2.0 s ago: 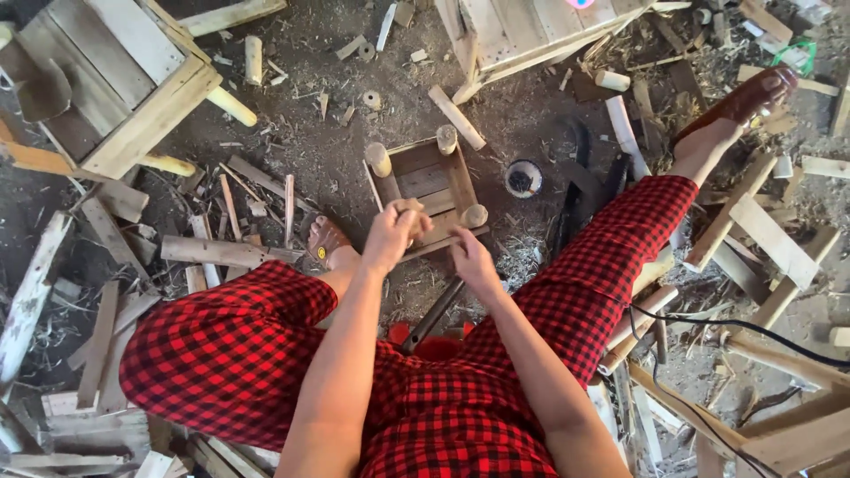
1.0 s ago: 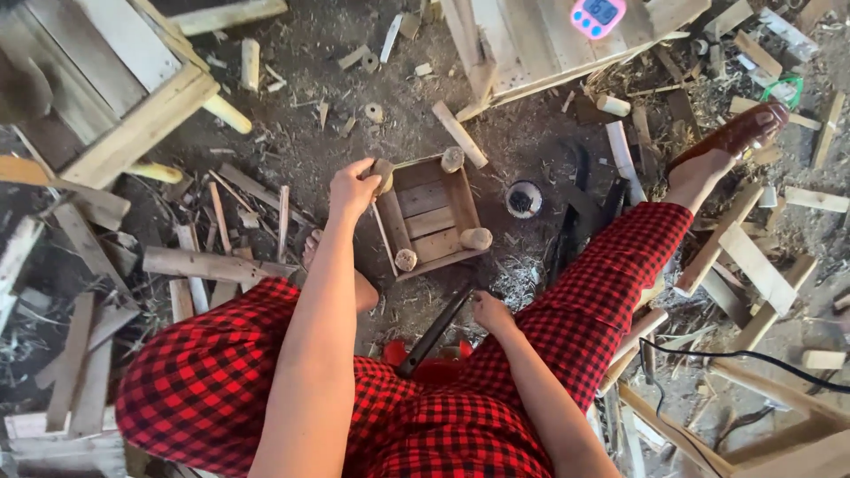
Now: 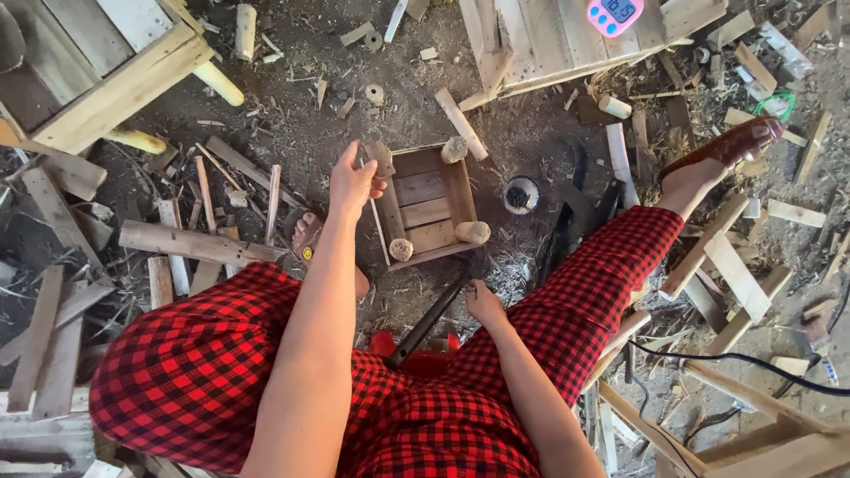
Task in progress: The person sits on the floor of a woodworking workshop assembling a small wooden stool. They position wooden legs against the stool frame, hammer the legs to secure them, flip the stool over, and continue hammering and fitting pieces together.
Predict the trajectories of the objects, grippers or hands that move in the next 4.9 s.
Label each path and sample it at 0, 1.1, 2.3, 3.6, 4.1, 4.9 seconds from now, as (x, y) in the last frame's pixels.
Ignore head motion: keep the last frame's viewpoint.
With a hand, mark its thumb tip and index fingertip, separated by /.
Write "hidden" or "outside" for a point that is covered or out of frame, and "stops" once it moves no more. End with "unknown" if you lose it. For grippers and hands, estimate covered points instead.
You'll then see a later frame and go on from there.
small flat wooden block: (380, 158) (402, 148) stops
left hand: (372, 162)/(356, 149) (373, 157)/(359, 146) (434, 298)/(444, 274) (451, 338)/(463, 314) (458, 334)/(469, 311) (452, 327)/(460, 311)
right hand: (470, 294)/(470, 285) (482, 288)/(482, 279) (527, 195)/(527, 191) (536, 192)/(533, 186) (525, 196)/(528, 192) (535, 192)/(532, 193)

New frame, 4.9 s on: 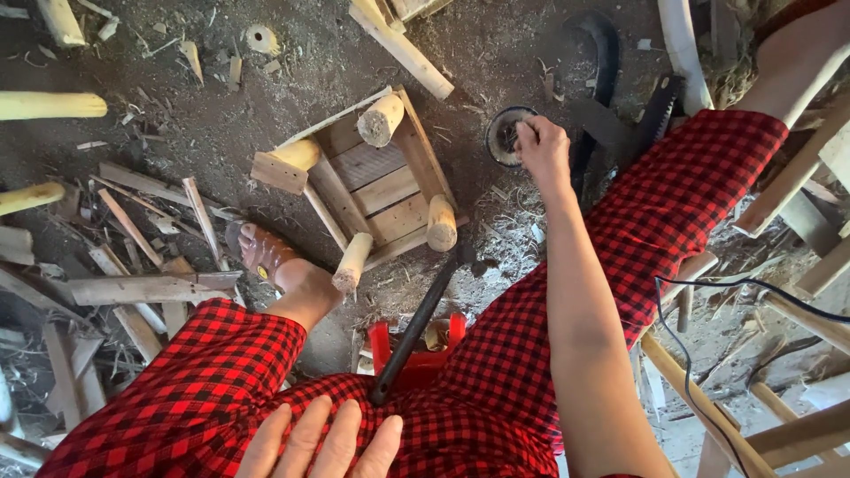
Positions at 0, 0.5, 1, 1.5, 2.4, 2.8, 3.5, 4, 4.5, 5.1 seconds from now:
black-handled claw hammer: (422, 316) (422, 316) (422, 316) (422, 316) (422, 316) (479, 303) (355, 384) (280, 310) (287, 297) (289, 283)
small metal nail: hidden hidden hidden (489, 186) (329, 184) (262, 183) (287, 172) (286, 175) (279, 178) (299, 170)
left hand: (380, 439)/(384, 422) (383, 437)/(384, 424) (375, 442)/(381, 424) (367, 430)/(376, 374) (254, 239)/(259, 236) (269, 187)/(269, 178) (290, 171)/(289, 170) (287, 172)/(284, 174) (280, 176)/(278, 175) (302, 172)/(299, 176)
right hand: (522, 130)/(519, 130) (507, 139)/(510, 129) (518, 129)/(513, 127) (494, 170)/(487, 169) (455, 262)/(456, 275) (485, 257)/(481, 261) (418, 312)/(420, 282) (356, 259)/(358, 226) (361, 245)/(366, 213) (356, 237)/(362, 200)

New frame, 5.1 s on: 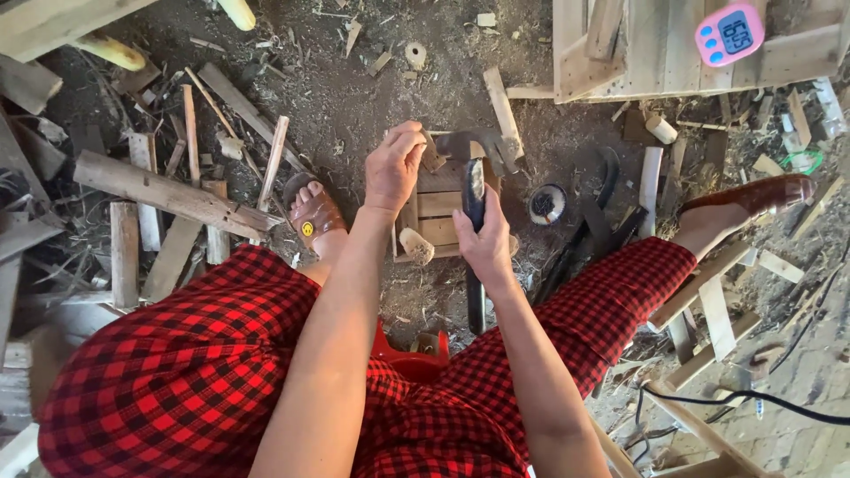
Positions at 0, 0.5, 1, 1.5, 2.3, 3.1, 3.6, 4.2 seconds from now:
black-handled claw hammer: (474, 203) (457, 197) (468, 193) (464, 190) (470, 192) (466, 185) (459, 172) (453, 174)
left hand: (423, 145)/(422, 146) (420, 145)/(420, 145) (422, 156)/(417, 125) (421, 145)/(420, 122) (413, 151)/(412, 131) stops
right hand: (458, 210)/(473, 186) (443, 207)/(464, 178) (452, 204)/(473, 175) (449, 200)/(470, 170) (456, 199)/(476, 171) (455, 202)/(475, 170) (454, 193)/(471, 169) (452, 194)/(468, 163)

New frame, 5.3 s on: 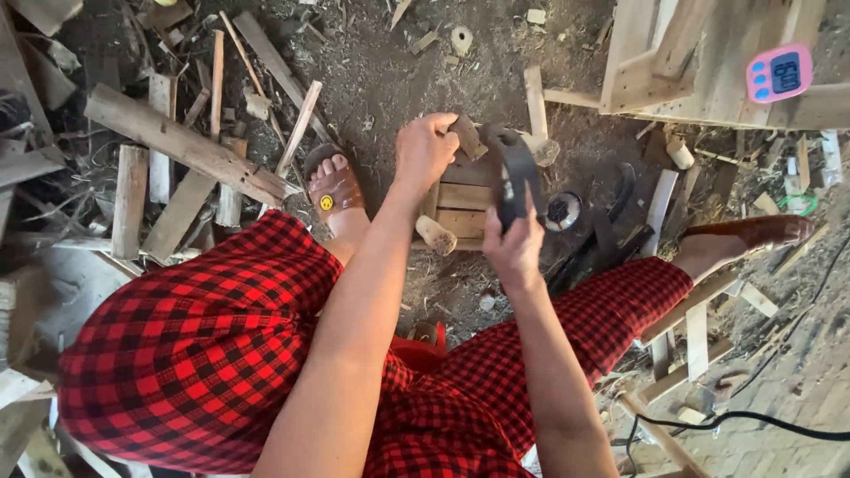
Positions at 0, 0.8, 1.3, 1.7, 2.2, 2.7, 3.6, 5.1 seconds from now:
black-handled claw hammer: (513, 189) (494, 196) (484, 187) (481, 186) (506, 219) (492, 216) (477, 186) (451, 334)
right hand: (490, 204)/(512, 183) (469, 209)/(495, 194) (467, 202)/(494, 177) (465, 205)/(491, 180) (488, 230)/(522, 199) (474, 227)/(501, 200) (467, 213)/(481, 193) (434, 312)/(435, 283)

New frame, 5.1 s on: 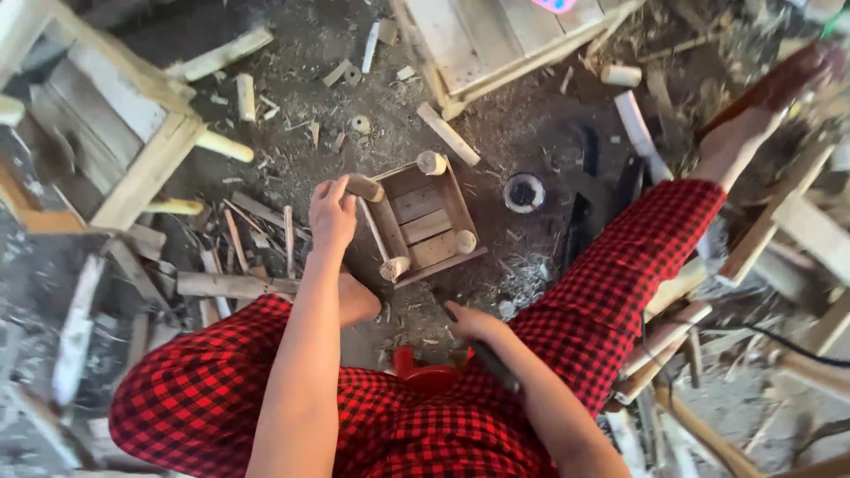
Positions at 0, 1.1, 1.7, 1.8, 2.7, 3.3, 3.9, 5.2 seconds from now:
small flat wooden block: (364, 187) (364, 196) (362, 193) (390, 205) stops
black-handled claw hammer: (478, 345) (477, 365) (461, 367) (463, 377) (448, 384) (446, 387) (441, 391) (460, 385)
left hand: (352, 196)/(348, 178) (378, 202)/(345, 177) (355, 192)/(346, 177) (368, 184)/(360, 167) (523, 211)/(520, 211) (518, 219)/(517, 215) (521, 213)/(512, 212) (433, 330)/(434, 318)
right hand: (448, 330)/(446, 305) (446, 339)/(446, 317) (433, 344)/(446, 326) (436, 349)/(443, 338) (436, 354)/(441, 348) (437, 349)/(437, 347) (433, 357)/(436, 351) (453, 340)/(447, 330)

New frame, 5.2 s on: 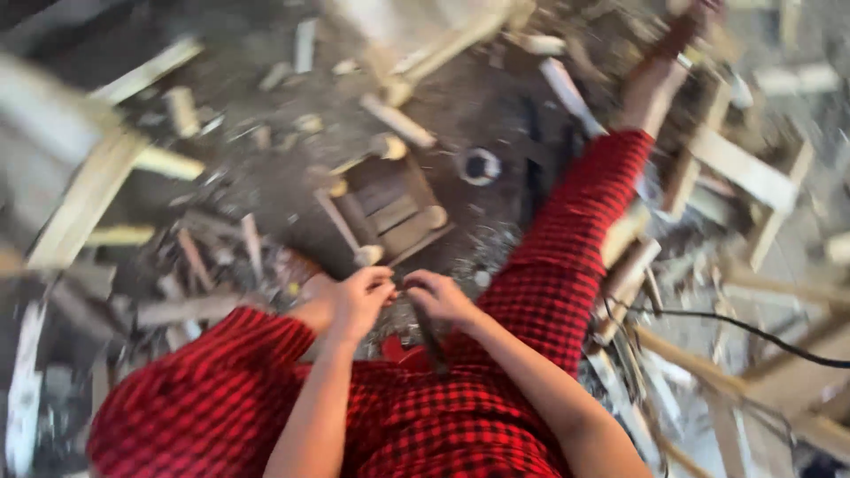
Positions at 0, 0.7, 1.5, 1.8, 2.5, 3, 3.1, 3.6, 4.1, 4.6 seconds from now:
black-handled claw hammer: (428, 332) (450, 317) (371, 205) (359, 206) (410, 226) (421, 239) (417, 235) (364, 210) (351, 206) (346, 201)
small metal nail: hidden hidden (303, 202) (291, 194) (306, 194) (315, 190) stops
left hand: (390, 286)/(389, 276) (344, 264)/(352, 262) (304, 211)/(309, 201) (296, 209)/(302, 201) (308, 199)/(308, 192) (318, 195)/(317, 191) (317, 194)/(316, 191) (319, 191)/(317, 190) (319, 190)/(316, 187) (315, 188)/(312, 184)
right hand: (412, 293)/(405, 285) (426, 320)/(434, 304) (361, 218)/(364, 185) (355, 217)/(354, 185) (397, 233)/(403, 194) (411, 252)/(418, 215) (408, 251)/(416, 213) (357, 226)/(358, 185) (349, 222)/(346, 182) (344, 212)/(340, 179)

